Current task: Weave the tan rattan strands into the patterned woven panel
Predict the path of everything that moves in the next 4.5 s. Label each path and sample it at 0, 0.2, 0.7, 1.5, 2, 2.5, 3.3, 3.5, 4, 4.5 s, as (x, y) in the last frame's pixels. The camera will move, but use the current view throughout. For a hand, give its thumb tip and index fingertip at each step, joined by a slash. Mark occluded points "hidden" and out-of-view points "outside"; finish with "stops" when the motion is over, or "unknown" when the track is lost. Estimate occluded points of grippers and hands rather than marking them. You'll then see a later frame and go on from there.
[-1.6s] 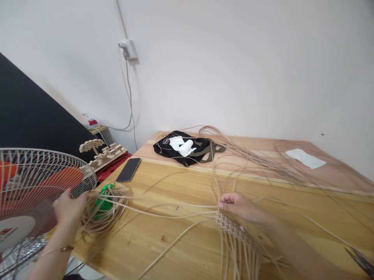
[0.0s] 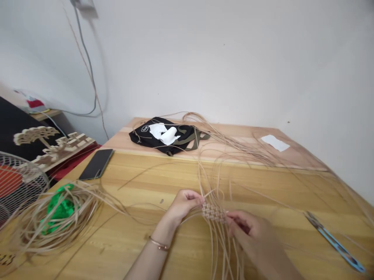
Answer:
woven rattan panel: (219, 215) (214, 212) (218, 214) (219, 217) (222, 219) (224, 221) (219, 218) (220, 219) (217, 218) (215, 218)
long tan rattan strand: (212, 204) (210, 206) (200, 206) (193, 214) (191, 215) (193, 216) (211, 200) (208, 198) stops
right hand: (227, 216)/(224, 217) (209, 214)/(207, 218) (195, 215)/(194, 222) (191, 218)/(188, 226) (190, 212)/(183, 220) (192, 210)/(187, 221) (216, 202)/(217, 201) (213, 201)/(213, 202) (210, 200)/(210, 198) (210, 199)/(210, 199)

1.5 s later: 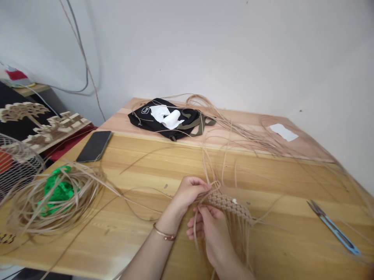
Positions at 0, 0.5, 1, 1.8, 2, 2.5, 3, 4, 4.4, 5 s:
long tan rattan strand: (200, 201) (198, 202) (200, 203) (218, 187) (216, 185) (215, 186) (213, 187) (214, 181) (211, 188) (214, 189)
left hand: (213, 187)/(209, 189) (214, 188)/(209, 192) (216, 192)/(211, 195) (217, 191)/(214, 191) (217, 190)/(214, 190) (214, 190)/(212, 191) (215, 191)/(214, 193) (215, 187)/(213, 191) (213, 192)/(212, 197) (218, 191)/(215, 197)
right hand: (198, 205)/(194, 212) (197, 198)/(190, 207) (198, 196)/(195, 208) (224, 190)/(225, 189) (220, 188)/(221, 189) (218, 187)/(218, 186) (218, 186)/(218, 186) (216, 181)/(218, 179) (212, 182)/(211, 181) (213, 183)/(212, 182)

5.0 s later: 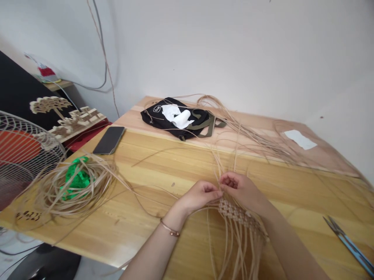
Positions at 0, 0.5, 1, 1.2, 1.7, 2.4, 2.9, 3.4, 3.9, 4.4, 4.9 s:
woven rattan panel: (238, 215) (236, 212) (232, 207) (232, 208) (236, 212) (231, 202) (243, 213) (227, 206) (227, 208) (235, 217) (239, 218)
long tan rattan strand: (222, 192) (223, 185) (221, 183) (221, 183) (226, 185) (216, 178) (220, 183) (217, 188) (225, 193) (229, 191) (231, 192)
left hand: (226, 195)/(222, 201) (225, 192)/(221, 194) (223, 188)/(221, 185) (224, 189)/(223, 187) (226, 191)/(225, 189) (216, 182)/(214, 180) (217, 191)/(218, 188) (220, 191)/(217, 189) (222, 191)/(219, 191) (226, 200)/(224, 198) (227, 195)/(223, 200)
right hand: (221, 186)/(220, 185) (231, 175)/(220, 178) (225, 192)/(223, 192) (223, 195)/(224, 194) (231, 186)/(234, 189) unknown

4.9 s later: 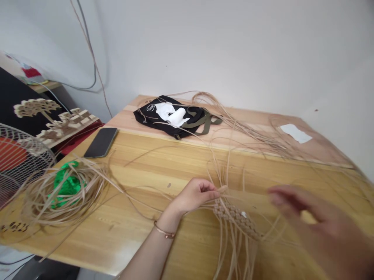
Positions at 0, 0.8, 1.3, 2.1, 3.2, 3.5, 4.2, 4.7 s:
woven rattan panel: (236, 218) (227, 212) (229, 215) (234, 226) (236, 229) stops
long tan rattan strand: (228, 191) (223, 191) (225, 192) (223, 195) (220, 198) (224, 199) (218, 199) (221, 201)
left hand: (223, 195)/(219, 199) (223, 194)/(220, 197) (224, 196)/(223, 199) (224, 204)/(226, 206) (224, 204)/(220, 207) (224, 205)/(221, 206) (221, 207)/(217, 208) (222, 205)/(218, 205)

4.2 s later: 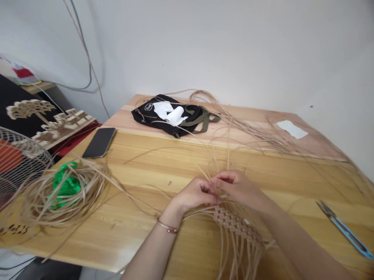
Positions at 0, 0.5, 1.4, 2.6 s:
left hand: (222, 202)/(218, 203) (223, 200)/(219, 201) (223, 196)/(219, 198) (222, 194)/(220, 196)
right hand: (213, 183)/(213, 189) (222, 192)/(227, 197) (221, 189)/(229, 199) (219, 186)/(215, 191)

